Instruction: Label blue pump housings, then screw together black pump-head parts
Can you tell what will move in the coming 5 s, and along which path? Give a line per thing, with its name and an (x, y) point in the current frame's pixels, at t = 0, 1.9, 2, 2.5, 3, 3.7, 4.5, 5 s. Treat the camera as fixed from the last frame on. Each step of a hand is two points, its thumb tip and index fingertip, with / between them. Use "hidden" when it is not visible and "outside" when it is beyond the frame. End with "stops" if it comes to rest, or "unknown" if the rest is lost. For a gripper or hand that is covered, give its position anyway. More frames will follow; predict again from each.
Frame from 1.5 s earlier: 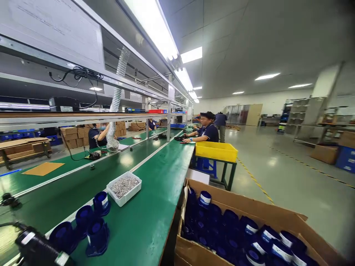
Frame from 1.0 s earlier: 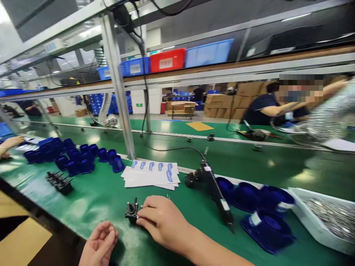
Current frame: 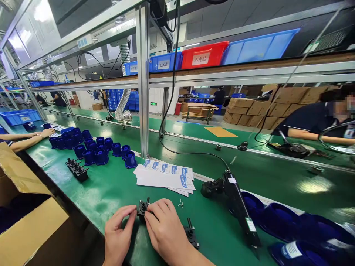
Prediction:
black electric screwdriver: (241, 208) (241, 208) (241, 208) (241, 208) (241, 208) (241, 208) (276, 200) (280, 208)
black pump head: (191, 236) (191, 236) (191, 236) (191, 236) (191, 236) (191, 236) (224, 232) (229, 234)
left hand: (135, 211)/(136, 209) (136, 209)/(136, 203) (136, 210)/(136, 204) (140, 213)/(142, 208) (141, 213)/(142, 208) (154, 229)/(158, 221) (222, 243)/(219, 215) (231, 242)/(225, 229)

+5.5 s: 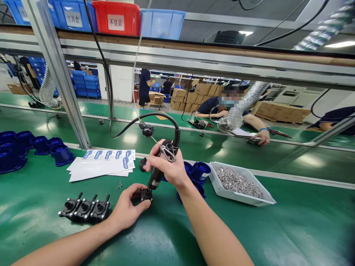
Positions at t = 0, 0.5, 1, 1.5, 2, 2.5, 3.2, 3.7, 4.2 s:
black electric screwdriver: (161, 166) (161, 163) (161, 168) (148, 175) (145, 177) (142, 179) (148, 165) (146, 167) (147, 170)
left hand: (150, 200)/(149, 191) (150, 201)/(149, 192) (151, 202)/(150, 193) (151, 202)/(149, 195) (151, 203)/(150, 193) (152, 203)/(149, 193) (152, 205)/(150, 196) (154, 208)/(148, 192) (156, 207)/(149, 193)
right hand: (148, 157)/(156, 153) (149, 156)/(155, 156) (149, 155)/(157, 154) (141, 159)/(150, 158) (139, 170)/(145, 166) (139, 170)/(145, 167) (147, 151)/(154, 152) (142, 157)/(147, 156) (142, 158)/(149, 158)

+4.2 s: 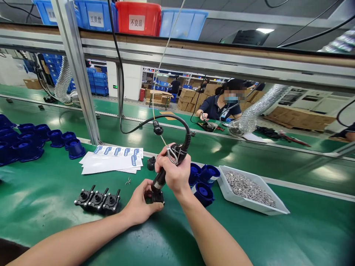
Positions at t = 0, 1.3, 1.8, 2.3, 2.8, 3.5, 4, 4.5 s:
black electric screwdriver: (166, 168) (174, 172) (173, 170) (178, 168) (183, 166) (170, 166) (167, 169) (165, 176)
black pump head: (156, 197) (153, 187) (157, 192) (161, 193) stops
black pump head: (111, 202) (111, 202) (111, 202) (132, 198) (150, 194) (147, 194) (148, 195) (146, 197)
left hand: (165, 206)/(158, 191) (157, 194)/(154, 183) (159, 195)/(157, 185) (110, 214)/(125, 190) (153, 203)/(153, 182) (154, 198)/(154, 191) (154, 199)/(154, 192) (157, 201)/(156, 195)

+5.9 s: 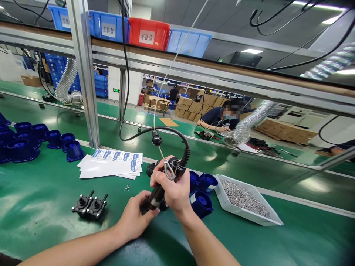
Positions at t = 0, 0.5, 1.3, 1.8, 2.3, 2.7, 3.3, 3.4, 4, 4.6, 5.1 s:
black electric screwdriver: (165, 185) (172, 175) (166, 180) (180, 177) (178, 176) (171, 176) (172, 176) (173, 175) (200, 175) (177, 177) (172, 179)
black pump head: (147, 206) (153, 205) (152, 206) (147, 196) (148, 195) (148, 195) (148, 194) (150, 194) (157, 195) stops
black pump head: (96, 208) (96, 208) (96, 208) (96, 208) (96, 208) (96, 208) (96, 208) (96, 208) (122, 207) (148, 206) (146, 208)
left hand: (158, 210)/(156, 205) (160, 210)/(156, 201) (163, 214)/(155, 201) (156, 202)/(153, 193) (153, 199)/(153, 191) (154, 200)/(153, 191) (154, 200)/(152, 190) (156, 201)/(154, 190) (90, 218)/(118, 192) (149, 216)/(151, 202) (151, 214)/(152, 205)
right hand: (154, 171)/(161, 170) (165, 160)/(170, 160) (156, 167)/(164, 168) (169, 162)/(176, 163) (165, 162)/(173, 163) (158, 166)/(165, 167) (160, 164)/(167, 166) (161, 162)/(168, 165) (188, 158)/(195, 159) (167, 163)/(174, 164) (160, 168)/(168, 167)

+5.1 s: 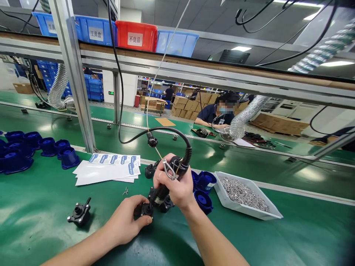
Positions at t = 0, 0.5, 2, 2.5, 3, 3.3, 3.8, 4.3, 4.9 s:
black electric screwdriver: (168, 181) (164, 181) (153, 193) (151, 195) (151, 190) (160, 181) (159, 180) (157, 185) (159, 184)
black pump head: (145, 211) (145, 211) (142, 217) (140, 216) (139, 214) (144, 214) (145, 213) (147, 216) (149, 217)
left hand: (150, 217)/(151, 208) (150, 218)/(150, 208) (152, 221)/(149, 216) (152, 223)/(151, 214) (152, 223)/(151, 212) (152, 224)/(150, 215) (153, 226)/(151, 212) (157, 231)/(154, 205) (155, 231)/(153, 209)
right hand: (155, 170)/(163, 169) (153, 173)/(160, 173) (139, 200)/(143, 187) (141, 197)/(146, 195) (141, 190)/(143, 189) (152, 173)/(153, 169) (148, 175)/(149, 170) (147, 182)/(150, 180) (146, 183)/(151, 183)

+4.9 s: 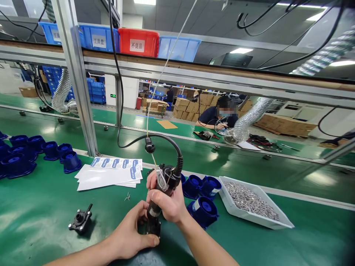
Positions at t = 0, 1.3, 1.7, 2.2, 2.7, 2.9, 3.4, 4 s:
black electric screwdriver: (162, 192) (167, 194) (166, 190) (165, 192) (212, 185) (217, 186) (178, 184) (169, 182)
black pump head: (152, 227) (144, 213) (145, 213) (146, 214) (154, 193) stops
black pump head: (81, 221) (81, 221) (81, 221) (81, 221) (81, 221) (81, 223) (146, 213) (146, 211)
left hand: (158, 241)/(156, 217) (153, 222)/(150, 211) (153, 222)/(149, 209) (153, 221)/(149, 210) (124, 218)/(134, 187) (62, 241)/(96, 198) (144, 227)/(149, 199) (146, 219)/(149, 210)
right hand: (149, 191)/(154, 191) (152, 197)/(158, 195) (151, 195)/(158, 194) (150, 193)/(157, 195) (190, 174)/(193, 174) (191, 176)/(196, 173) (163, 176)/(165, 179) (155, 174)/(159, 177)

